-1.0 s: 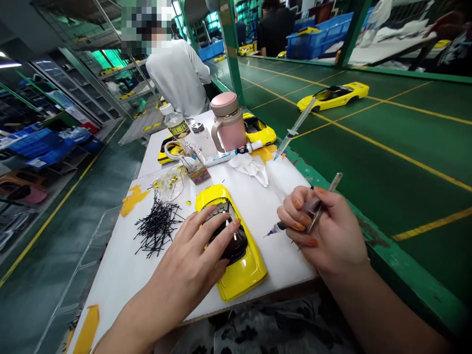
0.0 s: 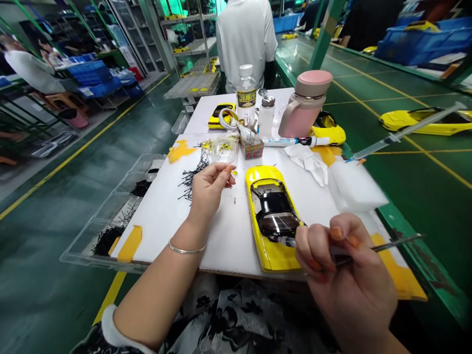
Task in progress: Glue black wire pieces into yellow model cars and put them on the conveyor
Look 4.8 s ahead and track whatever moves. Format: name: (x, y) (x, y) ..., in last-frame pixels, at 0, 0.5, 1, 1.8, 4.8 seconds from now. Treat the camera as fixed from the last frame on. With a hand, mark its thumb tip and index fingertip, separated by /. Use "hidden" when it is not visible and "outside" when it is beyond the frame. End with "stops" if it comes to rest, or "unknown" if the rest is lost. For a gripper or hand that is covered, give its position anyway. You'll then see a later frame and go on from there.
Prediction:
glue syringe with purple tip: (328, 249) (314, 248) (344, 244) (355, 244) (416, 171)
metal tweezers: (383, 247) (367, 247) (419, 242) (427, 237) hidden
left hand: (235, 167)/(235, 169) (234, 167)/(234, 169) (233, 168)/(233, 168) (234, 169)/(233, 170) (238, 234)/(244, 236)
right hand: (346, 229)/(339, 243) (331, 228)/(324, 243) (375, 225)/(371, 237) (372, 222)/(370, 233) (305, 282)/(309, 268)

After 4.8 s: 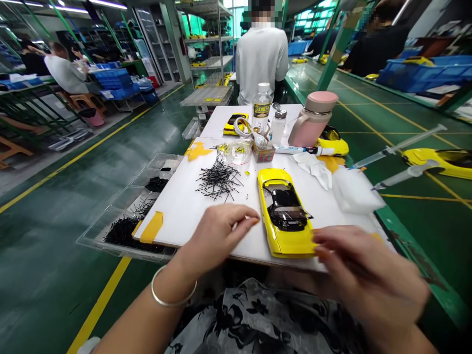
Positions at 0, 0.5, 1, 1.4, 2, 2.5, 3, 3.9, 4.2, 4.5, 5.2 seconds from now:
yellow model car: (284, 211) (284, 211) (284, 211) (284, 211) (284, 211) (286, 210) (286, 210) (287, 211) (281, 210) (275, 206) (259, 207)
metal tweezers: hidden (337, 276) (334, 245) (327, 242) (320, 241) hidden hidden (350, 240) (314, 240) (304, 237) (279, 242)
left hand: (256, 217)/(260, 220) (277, 250)/(291, 213) (252, 219)/(257, 198) (257, 218)/(256, 196) (275, 221)/(266, 189) (277, 223)/(270, 188) (276, 224)/(270, 189) (277, 223)/(270, 189) (275, 217)/(265, 189) (265, 214)/(253, 189) (249, 219)/(249, 197)
right hand: (314, 255)/(319, 237) (295, 249)/(289, 247) (311, 231)/(308, 232) (309, 228)/(305, 227) (309, 227)/(304, 226) (321, 226)/(315, 224) (312, 237)/(305, 230) (322, 228)/(315, 216) (298, 235)/(295, 218) (289, 232)/(286, 210) (272, 236)/(269, 213)

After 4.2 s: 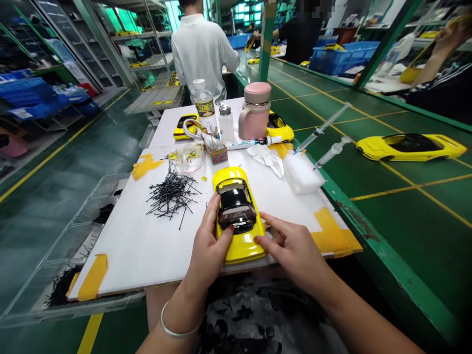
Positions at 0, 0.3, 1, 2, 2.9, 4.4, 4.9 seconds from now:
yellow model car: (237, 213) (229, 210) (214, 215) (202, 214) hidden (200, 210) (200, 210)
metal tweezers: (271, 234) (260, 236) (241, 247) (257, 166) (251, 174) stops
left hand: (231, 223)/(219, 194) (221, 222)/(207, 197) (205, 233)/(201, 208) (203, 234)/(202, 212) unknown
right hand: (255, 235)/(253, 216) (244, 236)/(242, 212) (232, 244)/(228, 217) (236, 179)/(238, 177) (233, 182)/(236, 183) stops

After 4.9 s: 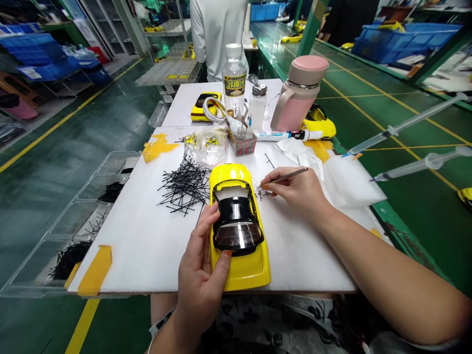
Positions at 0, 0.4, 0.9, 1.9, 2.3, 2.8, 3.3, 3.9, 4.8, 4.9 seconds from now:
metal tweezers: (285, 177) (286, 177) (284, 177) (284, 176) (283, 177) (282, 181) (281, 182) (300, 189) (281, 199) (283, 199)
right hand: (263, 186)/(262, 186) (264, 185)/(263, 186) (262, 184)/(261, 185) (263, 183)/(263, 185) (261, 184)/(261, 185) (263, 187)/(259, 188) (263, 187)/(259, 189) (275, 204)/(272, 207) (267, 213)/(262, 219) (269, 213)/(263, 219)

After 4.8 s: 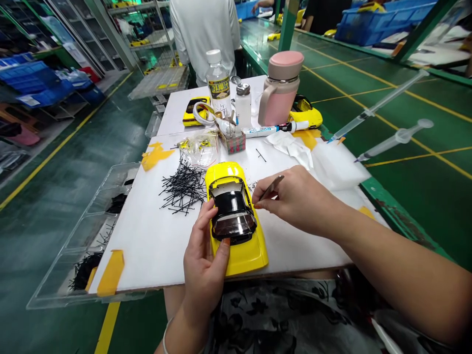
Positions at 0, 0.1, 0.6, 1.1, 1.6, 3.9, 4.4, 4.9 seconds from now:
yellow model car: (234, 216) (234, 216) (233, 216) (228, 217) (224, 218) outside outside hidden
yellow model car: hidden hidden hidden hidden hidden outside outside (356, 294)
metal tweezers: (270, 189) (272, 188) (274, 216) (271, 222) (284, 228) hidden hidden (453, 255)
left hand: (228, 237)/(218, 211) (227, 237)/(218, 212) (228, 236)/(218, 211) (228, 236)/(217, 211) (209, 233)/(206, 205) unknown
right hand: (259, 203)/(255, 209) (261, 202)/(256, 208) (276, 219)/(256, 205) (273, 225)/(256, 205) (278, 227)/(259, 224) outside unknown

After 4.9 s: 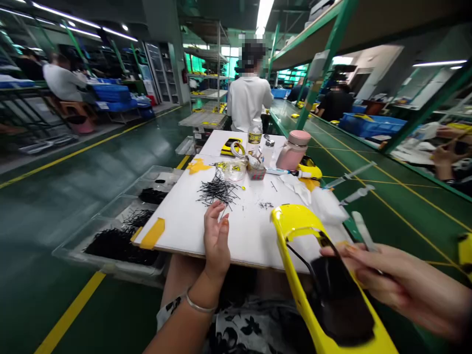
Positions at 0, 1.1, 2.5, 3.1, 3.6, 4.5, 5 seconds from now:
yellow model car: (330, 285) (258, 234) (266, 231) stops
glue syringe with purple tip: (357, 195) (357, 195) hidden (359, 227) (307, 229) (296, 232) (314, 231)
metal tweezers: (365, 236) (398, 208) hidden (395, 222) (341, 224) (329, 224) (348, 220)
left hand: (225, 219)/(224, 208) (217, 205)/(220, 210) (266, 235)/(287, 217) (272, 219)/(281, 201) (247, 197)/(249, 195) stops
right hand: (330, 241)/(323, 247) (364, 201)/(375, 195) unknown

